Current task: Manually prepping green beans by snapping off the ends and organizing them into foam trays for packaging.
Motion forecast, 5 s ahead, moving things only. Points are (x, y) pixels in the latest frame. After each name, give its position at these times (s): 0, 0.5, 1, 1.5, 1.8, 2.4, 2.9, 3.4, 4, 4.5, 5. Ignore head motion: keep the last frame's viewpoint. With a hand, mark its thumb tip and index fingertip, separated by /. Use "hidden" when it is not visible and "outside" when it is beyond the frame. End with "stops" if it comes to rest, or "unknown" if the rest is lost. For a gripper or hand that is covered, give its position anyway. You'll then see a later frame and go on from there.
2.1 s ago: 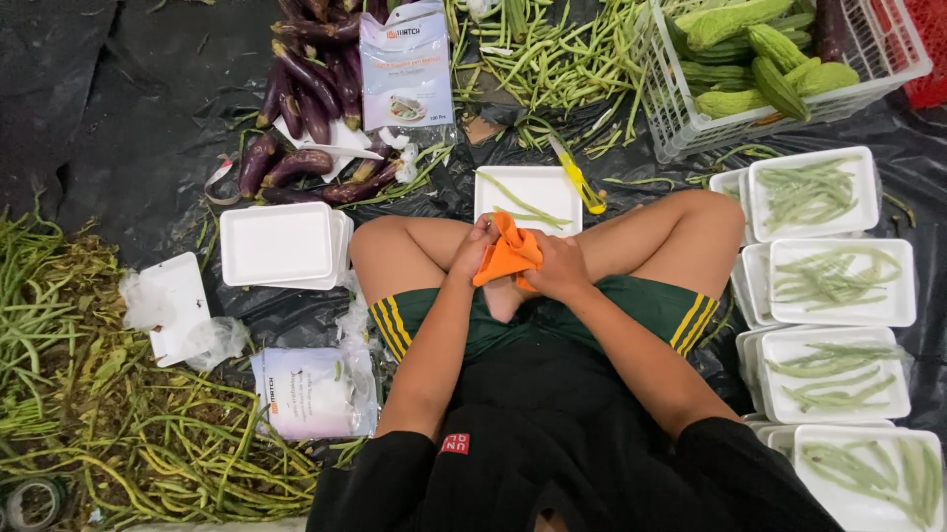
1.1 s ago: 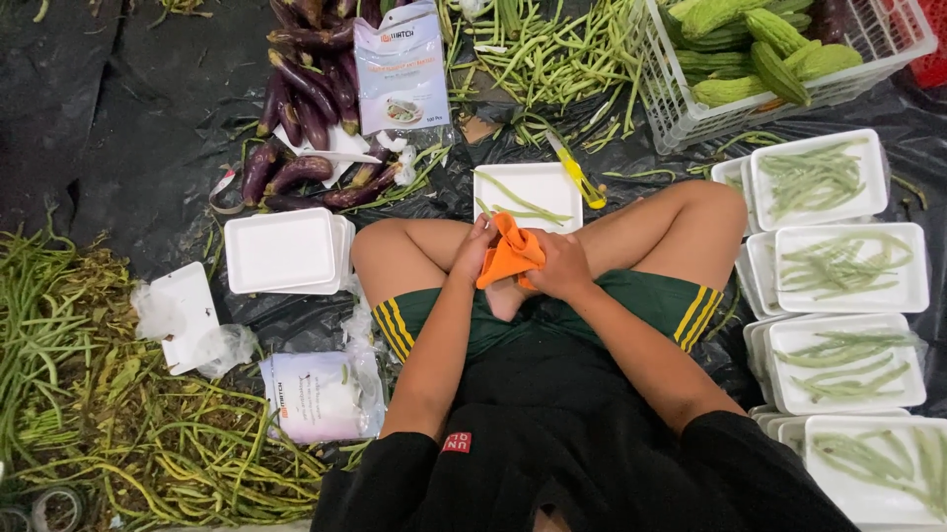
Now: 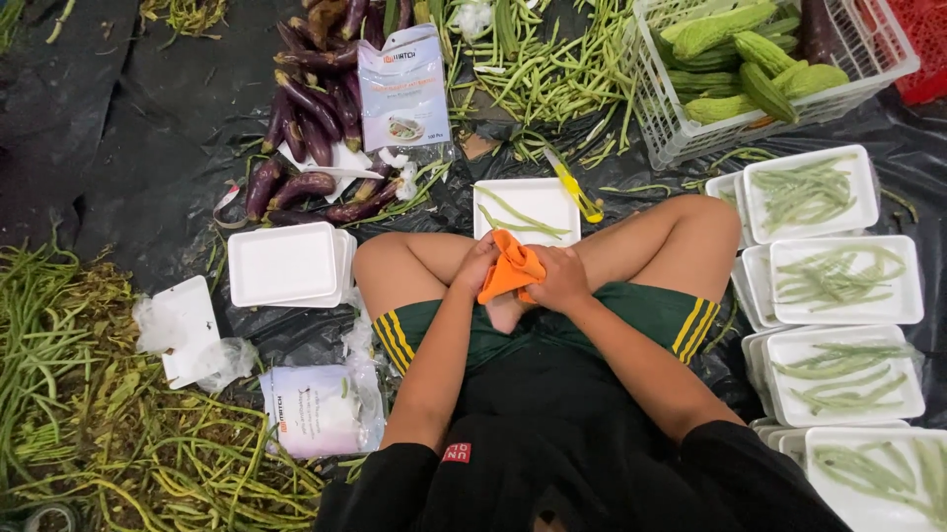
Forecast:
orange cloth: (511, 267) (511, 272) (572, 223) (506, 270) (508, 278) (515, 251) (505, 282) (534, 247) (541, 239) (520, 245) (558, 225)
green bean: hidden (495, 245) (504, 251) (492, 239) (486, 232) (496, 233) (504, 233) (514, 283) (501, 271) (491, 283) (489, 275)
left hand: (504, 242)/(506, 237) (488, 230)/(496, 232) (493, 229)/(501, 235) (495, 235)/(497, 240) (479, 228)/(484, 226) (512, 249)/(510, 248) (504, 237)/(505, 236) (511, 243)/(512, 233) (508, 245)/(518, 232) (509, 247)/(518, 250) (497, 240)/(515, 228)
right hand: (526, 281)/(522, 247) (525, 284)/(524, 253) (557, 233)/(565, 224) (525, 288)/(517, 251) (528, 295)/(521, 262) (527, 273)/(528, 233) (521, 304)/(516, 271) (523, 257)/(530, 249) (536, 254)/(541, 246) (525, 256)/(535, 245) (544, 232)/(552, 219)

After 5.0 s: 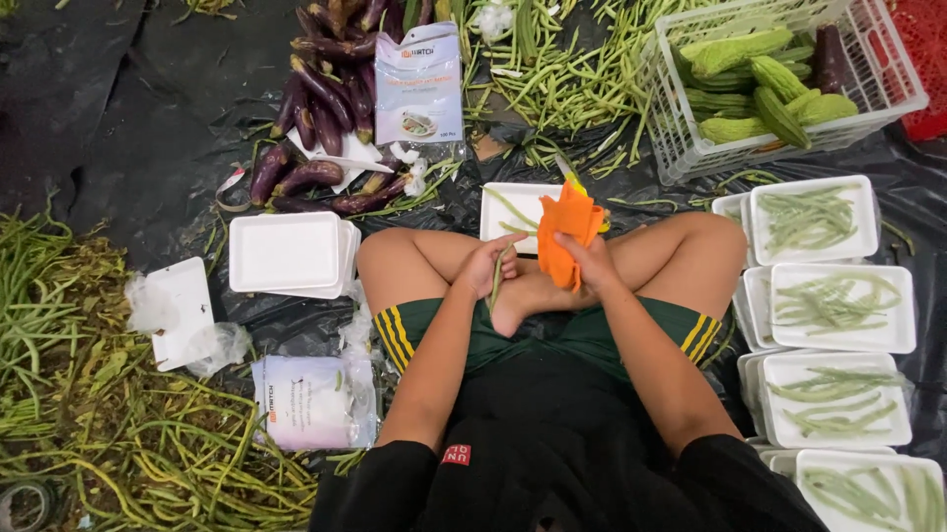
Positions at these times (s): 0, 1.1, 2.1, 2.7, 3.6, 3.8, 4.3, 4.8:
orange cloth: (568, 232) (534, 231) (654, 189) (641, 185) (625, 192) (624, 190) (626, 205) (631, 195)
green bean: (497, 278) (514, 276) (506, 205) (519, 217) stops
green bean: hidden hidden hidden hidden hidden hidden (547, 88) (491, 253)
left hand: (507, 243)/(525, 232) (527, 242)/(522, 232) (493, 192)/(482, 198) (517, 212)/(506, 214) (552, 119)/(553, 114) (543, 125)/(550, 120) (534, 86)/(535, 90) (469, 218)/(476, 214)
right hand: (555, 238)/(562, 226) (530, 242)/(545, 239) (624, 195)/(619, 199) (626, 176)/(619, 182) (629, 181)/(618, 187) (627, 176)/(611, 188) (632, 191)/(619, 196) (635, 184)/(613, 181)

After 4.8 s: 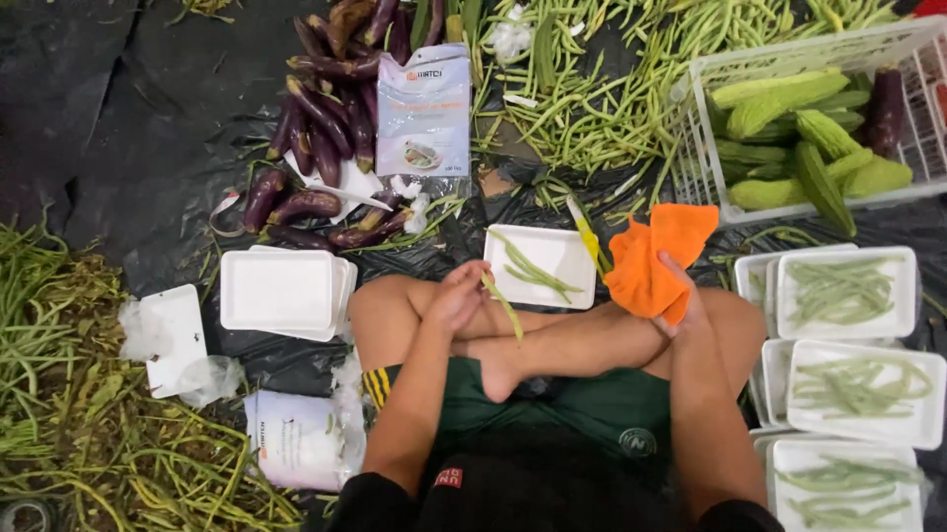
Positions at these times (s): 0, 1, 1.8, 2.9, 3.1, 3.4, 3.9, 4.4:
orange cloth: (657, 260) (511, 312) (517, 308) (533, 321) (535, 396) (545, 389) (508, 324) (526, 336)
green bean: (503, 306) hidden (486, 264) (474, 262) (480, 268) stops
left hand: (481, 268)/(488, 263) (501, 276)/(504, 271) (482, 262)/(490, 259) (465, 254)/(471, 250) (471, 254)/(478, 250) (479, 261)/(488, 243) (510, 285)/(514, 279) (482, 254)/(489, 252)
right hand: (663, 252)/(639, 240) (508, 316)/(521, 294) (515, 313)/(526, 293) (528, 334)/(544, 302) (538, 386)/(546, 346) (547, 403)/(552, 365) (514, 328)/(511, 301) (521, 326)/(524, 318)

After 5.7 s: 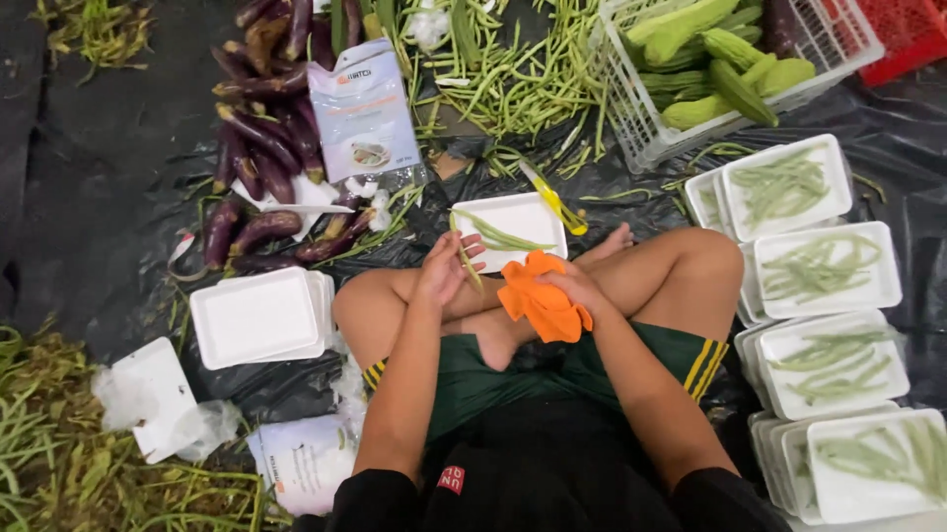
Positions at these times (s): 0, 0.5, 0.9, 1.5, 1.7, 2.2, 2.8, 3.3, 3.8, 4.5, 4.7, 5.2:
orange cloth: (543, 299) (541, 278) (522, 283) (514, 308) (522, 310) (555, 267) (498, 285) (510, 331) (514, 283) (524, 328) (551, 269) (511, 306)
green bean: (465, 257) (474, 275) (486, 290) (485, 268) (487, 275) (496, 293) (495, 283) (495, 276) (494, 277) (493, 280) (495, 290) hidden
left hand: (453, 236)/(456, 236) (460, 251)/(466, 245) (480, 265)/(481, 269) (487, 262)/(493, 266) (489, 259)/(494, 267) (489, 256)/(505, 260) (486, 263)/(493, 257) (487, 256)/(497, 255) stops
right hand: (534, 281)/(532, 260) (528, 250)/(526, 242) (506, 267)/(509, 257) (491, 308)/(491, 289) (498, 323)/(500, 303) (547, 250)/(549, 239) (494, 278)/(504, 248) (503, 332)/(492, 316) (512, 269)/(517, 254) (503, 319)/(503, 308) (510, 293)/(513, 282) (503, 298)/(506, 288)

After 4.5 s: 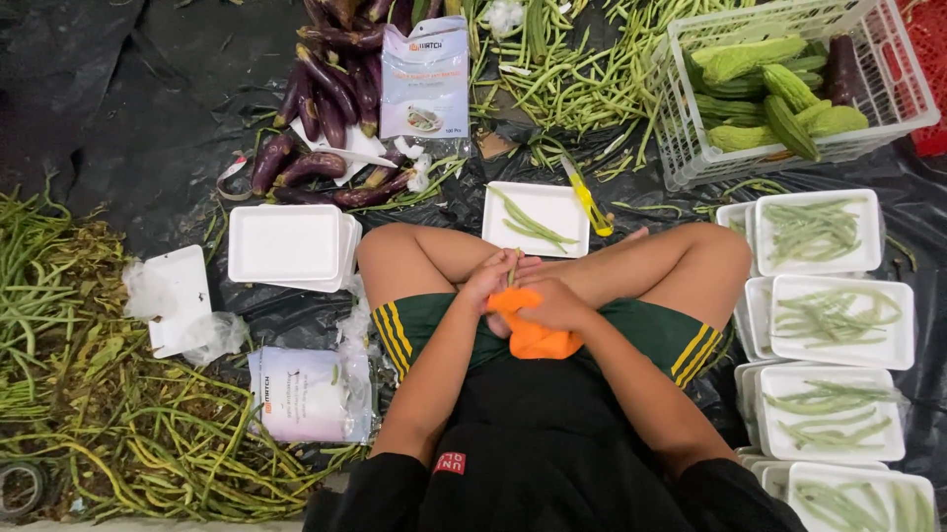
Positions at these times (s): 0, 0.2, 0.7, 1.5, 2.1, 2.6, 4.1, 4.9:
orange cloth: (534, 324) (569, 276) (525, 299) (526, 319) (542, 283) (521, 319) (552, 313) (553, 312)
right hand: (516, 310)/(517, 302) (526, 291)/(530, 283) (520, 290)/(524, 282) (513, 307)/(516, 290) (542, 265)/(542, 257) (515, 309)/(519, 294) (520, 299)/(517, 286) (516, 301)/(513, 293)

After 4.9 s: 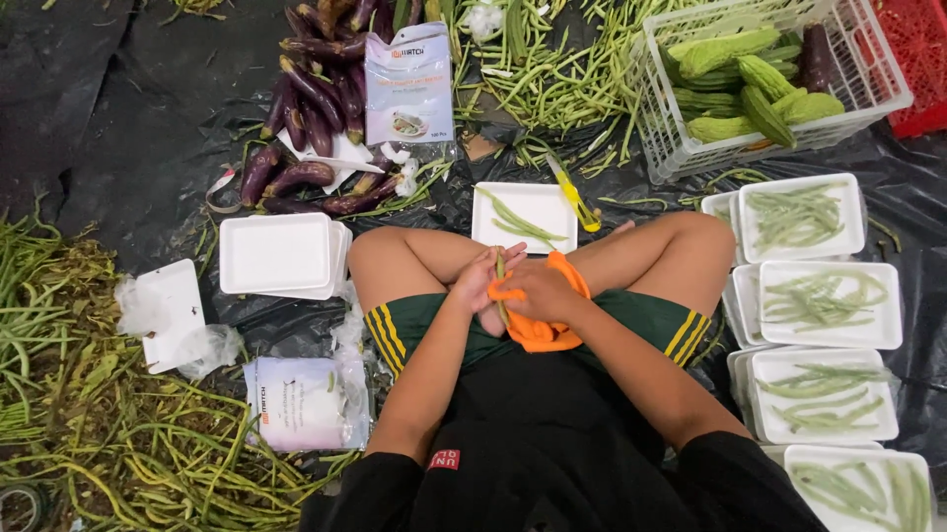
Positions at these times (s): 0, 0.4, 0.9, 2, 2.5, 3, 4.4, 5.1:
orange cloth: (545, 310) (558, 309) (549, 296) (534, 303) (528, 296) (527, 289) (644, 261) (580, 269)
green bean: (500, 285) (500, 288) (508, 298) (494, 296) (489, 297) (485, 299) (496, 283) (496, 288)
right hand: (508, 301)/(504, 294) (524, 283)/(521, 277) (505, 285)/(504, 275) (500, 269)/(507, 263) (505, 257)/(510, 251) (511, 242)/(518, 242) (567, 258)/(571, 245) (505, 273)/(506, 263)

